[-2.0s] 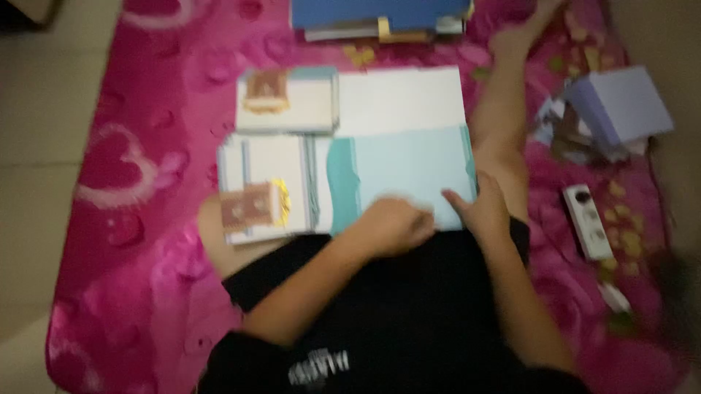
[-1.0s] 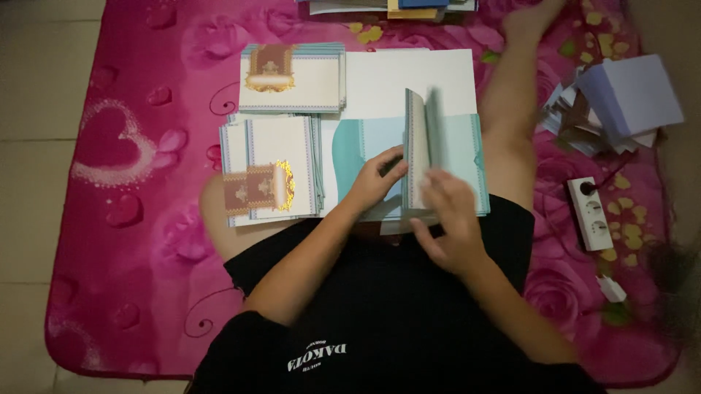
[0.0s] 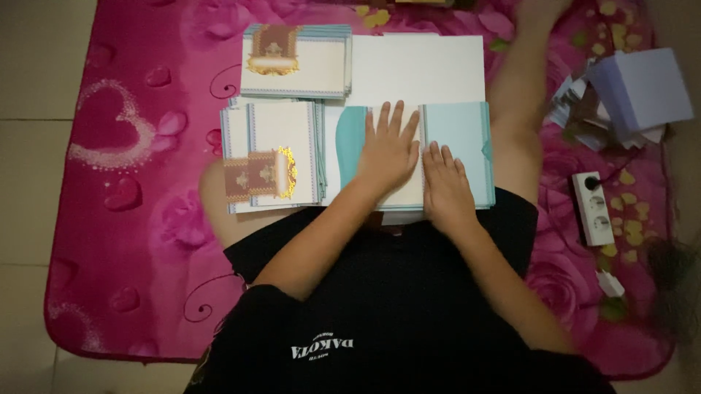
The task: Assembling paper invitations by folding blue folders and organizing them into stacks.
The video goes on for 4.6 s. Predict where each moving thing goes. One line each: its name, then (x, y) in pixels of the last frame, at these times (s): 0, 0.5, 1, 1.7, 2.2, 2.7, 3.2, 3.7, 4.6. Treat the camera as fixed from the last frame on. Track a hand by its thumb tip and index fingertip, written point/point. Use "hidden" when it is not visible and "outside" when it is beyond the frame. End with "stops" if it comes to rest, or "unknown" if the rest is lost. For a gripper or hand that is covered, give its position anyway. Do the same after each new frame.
right hand: (428, 177)/(425, 150) (427, 175)/(420, 146) (428, 186)/(421, 154) (430, 178)/(430, 148) (429, 178)/(421, 149) (426, 135)/(423, 109) (427, 158)/(421, 130) (433, 193)/(429, 162) (424, 157)/(419, 126)

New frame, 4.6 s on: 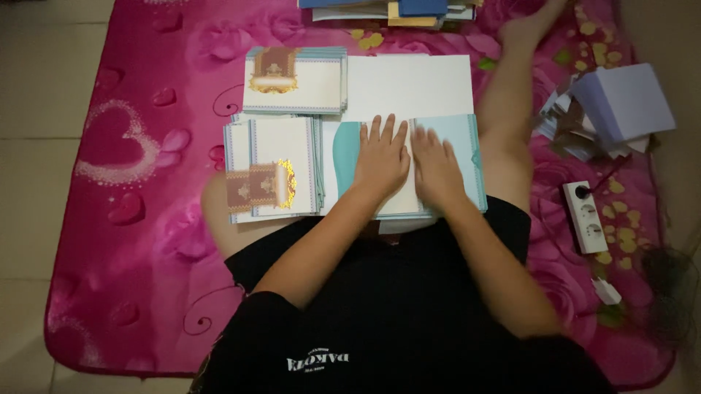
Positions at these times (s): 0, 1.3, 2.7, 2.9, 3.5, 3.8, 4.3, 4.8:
cream and blue invitation with brown-gold flap: (392, 167) (392, 168) (390, 172) (390, 172) (399, 166) (421, 186) (404, 163) (394, 174)
left hand: (403, 150)/(404, 124) (408, 154)/(403, 124) (397, 163)/(400, 136) (396, 161)/(398, 136) (397, 157)/(411, 140) (423, 168)/(422, 166) (392, 150)/(368, 108) (407, 161)/(407, 143)
right hand: (419, 162)/(413, 133) (418, 154)/(413, 126) (418, 144)/(411, 117) (427, 182)/(422, 156) (419, 206)/(419, 198) (457, 190)/(455, 181) (428, 183)/(439, 167) (418, 187)/(411, 157)

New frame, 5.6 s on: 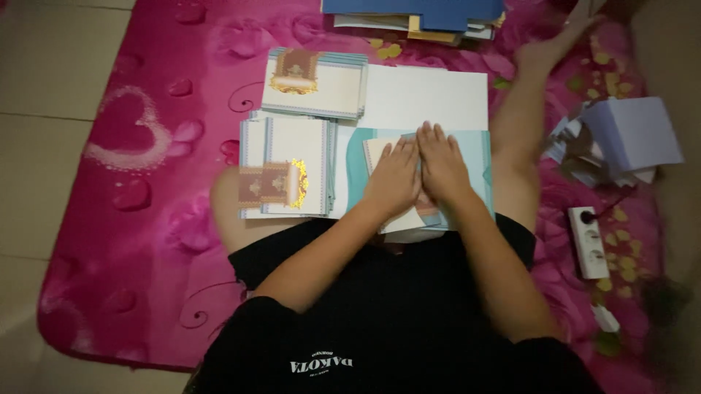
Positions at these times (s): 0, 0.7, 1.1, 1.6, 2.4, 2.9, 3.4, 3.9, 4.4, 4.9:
left hand: (418, 172)/(418, 143) (417, 175)/(421, 147) (417, 171)/(421, 142) (410, 168)/(413, 143) (424, 160)/(424, 136) (409, 178)/(411, 149) (408, 178)/(409, 149) (402, 176)/(403, 150) (410, 177)/(425, 157) (415, 171)/(422, 159)
right hand: (422, 155)/(419, 130) (428, 161)/(424, 135) (441, 208)/(435, 180) (434, 161)/(426, 135) (441, 212)/(434, 182) (431, 173)/(422, 145) (432, 165)/(422, 138) (431, 216)/(432, 187) (443, 193)/(444, 157) (435, 190)/(424, 168)

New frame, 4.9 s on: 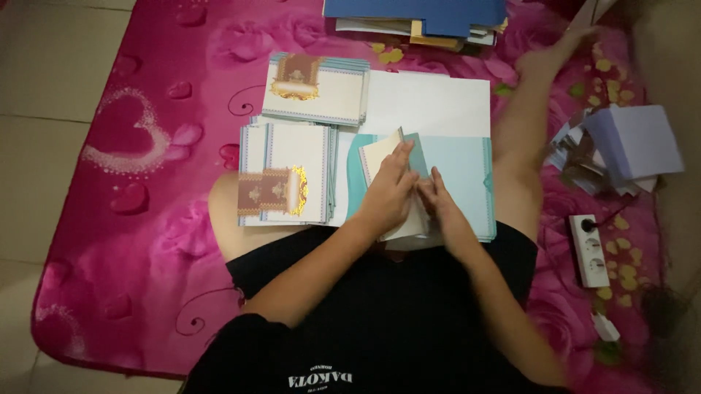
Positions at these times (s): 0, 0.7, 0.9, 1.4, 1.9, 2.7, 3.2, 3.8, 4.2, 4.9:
cream and blue invitation with brown-gold flap: (398, 184) (396, 188) (397, 189) (395, 192) (396, 192) (392, 192) (386, 190) (282, 175) stops
left hand: (411, 183)/(417, 171) (410, 185)/(410, 154) (408, 183)/(409, 154) (411, 187)/(411, 156) (417, 192)/(418, 163) (423, 223)/(427, 192) (394, 236)/(415, 215) (257, 204)/(252, 202) (262, 207)/(227, 195) (423, 197)/(404, 172)
right hand: (431, 202)/(420, 179) (426, 194)/(415, 163) (424, 169)/(411, 142) (424, 191)/(415, 162) (427, 204)/(423, 176) (437, 204)/(434, 181) (444, 193)/(446, 170) (439, 194)/(447, 171) (459, 196)/(476, 173) (486, 201)/(497, 194)

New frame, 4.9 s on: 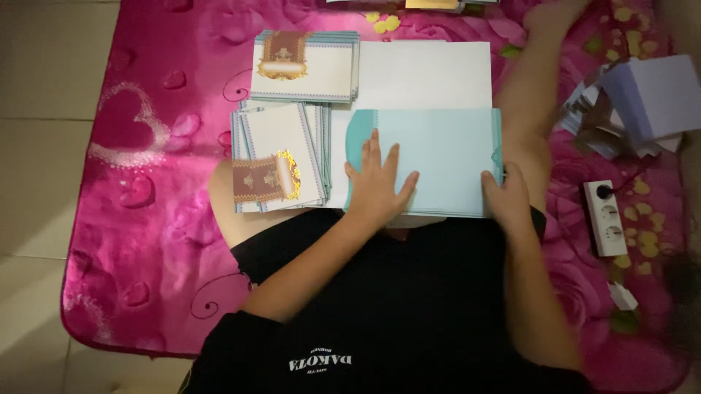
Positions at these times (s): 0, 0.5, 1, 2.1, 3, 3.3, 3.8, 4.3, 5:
stack of unfolded blue invitation sheets: (424, 162) (455, 148) (445, 163) (431, 158) (429, 165) stops
cream and blue invitation sheet: hidden hidden hidden (431, 158) (432, 154) (428, 148) (408, 162) stops
left hand: (418, 173)/(397, 147) (362, 139)/(355, 125) (366, 166)/(356, 153) (443, 179)/(448, 145) (427, 159)/(426, 145) (416, 153)/(414, 127) (413, 155)/(421, 133) (430, 130)/(431, 105) (431, 128)/(438, 106)
right hand: (487, 172)/(500, 164) (529, 174)/(551, 156) (500, 184)/(511, 157) (487, 166)/(501, 154) (433, 194)/(433, 174) (463, 175)/(475, 142) (440, 185)/(434, 152) (446, 185)/(443, 153) (443, 183)/(444, 154)

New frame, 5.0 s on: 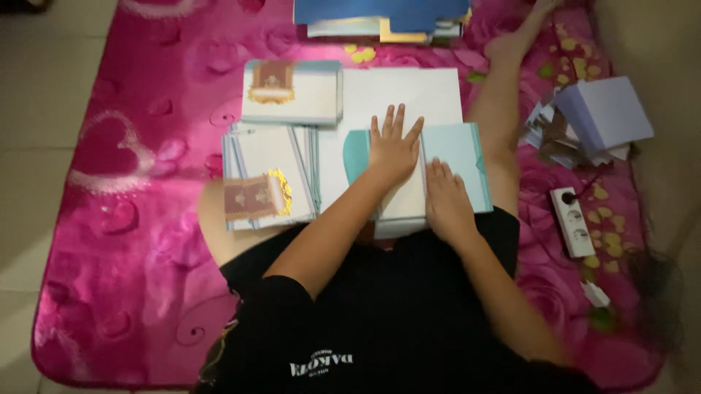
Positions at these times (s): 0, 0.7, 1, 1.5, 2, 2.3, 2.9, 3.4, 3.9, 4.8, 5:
left hand: (415, 141)/(420, 122) (418, 158)/(422, 135) (408, 172)/(411, 146) (410, 170)/(410, 143) (413, 170)/(412, 141) (411, 169)/(409, 140) (409, 166)/(410, 139) (420, 166)/(425, 141) (425, 149)/(426, 126) (407, 164)/(410, 138) (404, 166)/(408, 141)
right hand: (431, 191)/(429, 164) (428, 185)/(427, 158) (427, 181)/(418, 154) (426, 154)/(420, 128) (431, 193)/(424, 165) (428, 166)/(423, 139) (424, 157)/(421, 131) (434, 180)/(432, 153) (441, 205)/(437, 175) (429, 159)/(422, 132) (427, 152)/(425, 127)

